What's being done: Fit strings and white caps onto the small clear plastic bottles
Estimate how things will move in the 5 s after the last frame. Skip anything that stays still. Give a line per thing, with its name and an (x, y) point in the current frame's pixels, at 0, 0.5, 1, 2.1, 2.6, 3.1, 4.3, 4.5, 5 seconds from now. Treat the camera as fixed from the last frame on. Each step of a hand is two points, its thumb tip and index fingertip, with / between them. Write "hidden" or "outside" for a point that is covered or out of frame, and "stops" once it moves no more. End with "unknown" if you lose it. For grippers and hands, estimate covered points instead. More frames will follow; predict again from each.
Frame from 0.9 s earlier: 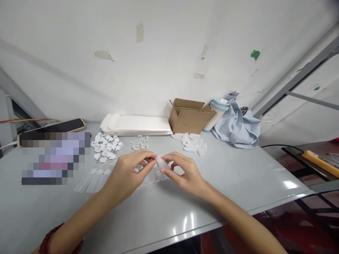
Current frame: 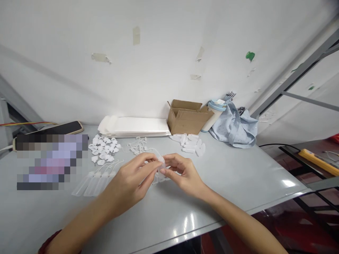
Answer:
small clear plastic bottle: (162, 168) (161, 166) (136, 193) (89, 227) (89, 233) stops
white cap with string: (162, 160) (163, 156) (139, 178) (97, 213) stops
small clear plastic bottle: hidden hidden hidden hidden hidden (188, 148) (157, 172) stops
white cap with string: hidden hidden hidden hidden hidden (146, 159) (148, 168) (151, 166) (152, 168)
left hand: (151, 169)/(163, 165) (159, 173)/(167, 160) (143, 196)/(154, 178) (104, 224)/(112, 202) (152, 177)/(159, 180) (146, 161)/(145, 162) (149, 167)/(149, 171) (148, 165)/(153, 168) (151, 169)/(154, 167)
right hand: (161, 171)/(159, 161) (165, 167)/(159, 158) (162, 182)/(150, 171) (170, 154)/(168, 153) (188, 141)/(183, 140) (191, 150)/(189, 149) (157, 180)/(154, 170) (157, 179)/(155, 169) (156, 180)/(153, 164)

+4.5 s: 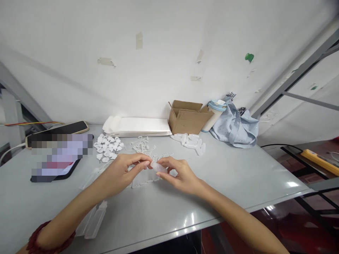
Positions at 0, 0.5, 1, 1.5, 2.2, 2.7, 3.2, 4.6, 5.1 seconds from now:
small clear plastic bottle: (159, 168) (158, 169) (160, 167) (158, 169) (155, 179) (106, 230) (106, 223) stops
white cap with string: (152, 163) (153, 164) (154, 165) (152, 165) (156, 168) (113, 208) (111, 203) stops
left hand: (150, 162)/(154, 165) (152, 166)/(155, 164) (153, 166)/(154, 167) (153, 164)/(153, 173) (154, 182)/(156, 171) (94, 238)/(108, 207) (106, 224)/(110, 197) (131, 139)/(131, 141) (130, 140)/(131, 142)
right hand: (158, 175)/(156, 165) (157, 176)/(155, 162) (160, 172)/(155, 161) (159, 172)/(154, 163) (155, 177)/(160, 171) (167, 154)/(173, 148) (168, 153)/(172, 147) (186, 143)/(179, 138) (186, 146)/(177, 144)

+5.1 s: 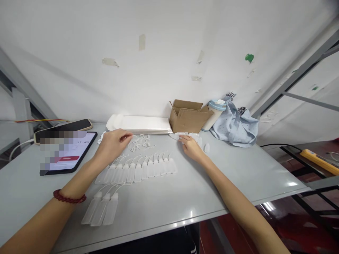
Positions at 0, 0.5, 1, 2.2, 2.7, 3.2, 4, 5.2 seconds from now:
small clear plastic bottle: (179, 139) (180, 142) (161, 156) (162, 159) (131, 209) (119, 211) stops
white cap with string: (131, 135) (134, 138) (153, 150) (163, 150) (135, 190) (124, 193) (124, 197) (124, 197)
small clear plastic bottle: hidden hidden hidden hidden (170, 145) (169, 144) (170, 144) (160, 158)
white cap with string: hidden hidden hidden hidden hidden hidden (133, 150) (157, 152)
left hand: (132, 137)/(133, 140) (136, 138)/(135, 140) (156, 150)/(154, 151) (163, 165)/(165, 152) (123, 213)/(133, 188) (115, 220)/(125, 196) (133, 149)/(131, 154) (155, 163)/(158, 152)
right hand: (186, 145)/(177, 142) (187, 143)/(176, 139) (162, 161)/(158, 153) (160, 162)/(162, 154) (172, 144)/(172, 145) (173, 146)/(167, 141) (174, 145)/(171, 142) (159, 164)/(159, 148)

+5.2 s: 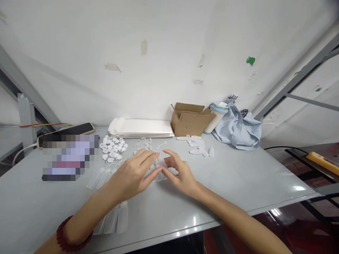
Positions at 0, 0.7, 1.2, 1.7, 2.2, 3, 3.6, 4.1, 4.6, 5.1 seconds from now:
small clear plastic bottle: (162, 163) (162, 164) (141, 206) (130, 218) stops
white cap with string: (158, 156) (163, 155) (143, 186) (133, 197) (133, 202) stops
small clear plastic bottle: hidden hidden hidden hidden (186, 141) (182, 139) (161, 159) (162, 161) stops
white cap with string: hidden hidden hidden hidden (137, 146) (134, 143) (153, 155) (160, 156) stops
left hand: (157, 168)/(161, 156) (161, 172)/(164, 156) (139, 209)/(147, 187) (125, 225)/(136, 207) (132, 147)/(137, 148) (134, 142)/(133, 145) (154, 153)/(153, 156) (158, 161)/(164, 154) (156, 163)/(166, 155) (157, 161)/(160, 156)
right hand: (161, 169)/(161, 152) (161, 166)/(161, 157) (173, 154)/(167, 157) (174, 147)/(172, 151) (185, 143)/(184, 144) (184, 143)/(180, 138) (164, 166)/(160, 153) (164, 167)/(160, 153) (166, 163)/(163, 151) (164, 166)/(163, 155)

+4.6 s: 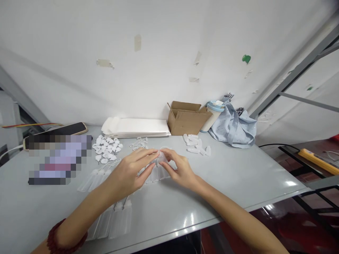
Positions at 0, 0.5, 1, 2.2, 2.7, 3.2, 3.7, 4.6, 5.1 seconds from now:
small clear plastic bottle: (161, 158) (161, 160) (161, 158) (138, 214) (135, 218) stops
white cap with string: (159, 152) (158, 154) (159, 152) (138, 198) (137, 201) stops
small clear plastic bottle: hidden hidden hidden hidden hidden hidden (191, 140) (190, 141) (177, 146)
white cap with string: hidden hidden hidden hidden hidden hidden (131, 150) (133, 147) (140, 143)
left hand: (152, 163)/(162, 155) (153, 162)/(156, 156) (153, 161)/(157, 159) (134, 218)/(143, 202) (130, 223)/(143, 197) (130, 146)/(131, 145) (130, 149)/(129, 152) (129, 150)/(133, 149) (138, 147)/(141, 145)
right hand: (162, 163)/(159, 151) (160, 166)/(159, 155) (160, 163)/(160, 153) (174, 146)/(172, 145) (175, 145)/(173, 145) (182, 141)/(181, 140) (190, 141)/(186, 136) (193, 144)/(187, 141) (177, 148)/(173, 144)

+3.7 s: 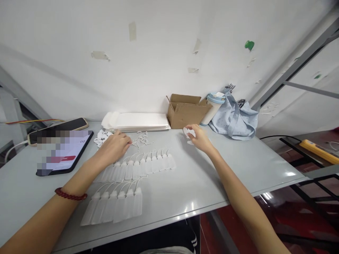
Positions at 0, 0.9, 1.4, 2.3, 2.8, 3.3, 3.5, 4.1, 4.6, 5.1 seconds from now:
small clear plastic bottle: (191, 133) (190, 134) (176, 138) (160, 154) (161, 156) (161, 157) (161, 158) (156, 178) (144, 204) (146, 203)
white cap with string: (131, 143) (133, 140) (139, 137) (158, 148) (161, 149) (160, 147) (160, 148) (157, 162) (145, 188) (146, 187)
left hand: (130, 142)/(130, 145) (129, 143)/(134, 143) (137, 140)/(141, 138) (152, 152)/(161, 150) (154, 156)/(166, 154) (153, 155)/(163, 151) (154, 157)/(161, 150) (153, 182)/(159, 167) (143, 208)/(149, 191) (142, 207)/(151, 191)
right hand: (189, 134)/(185, 129) (192, 137)/(186, 134) (176, 141)/(172, 137) (161, 158)/(157, 148) (160, 157)/(158, 149) (163, 153)/(160, 148) (163, 153)/(160, 148) (170, 143)/(167, 147) (177, 134)/(175, 140) (179, 133)/(177, 138)

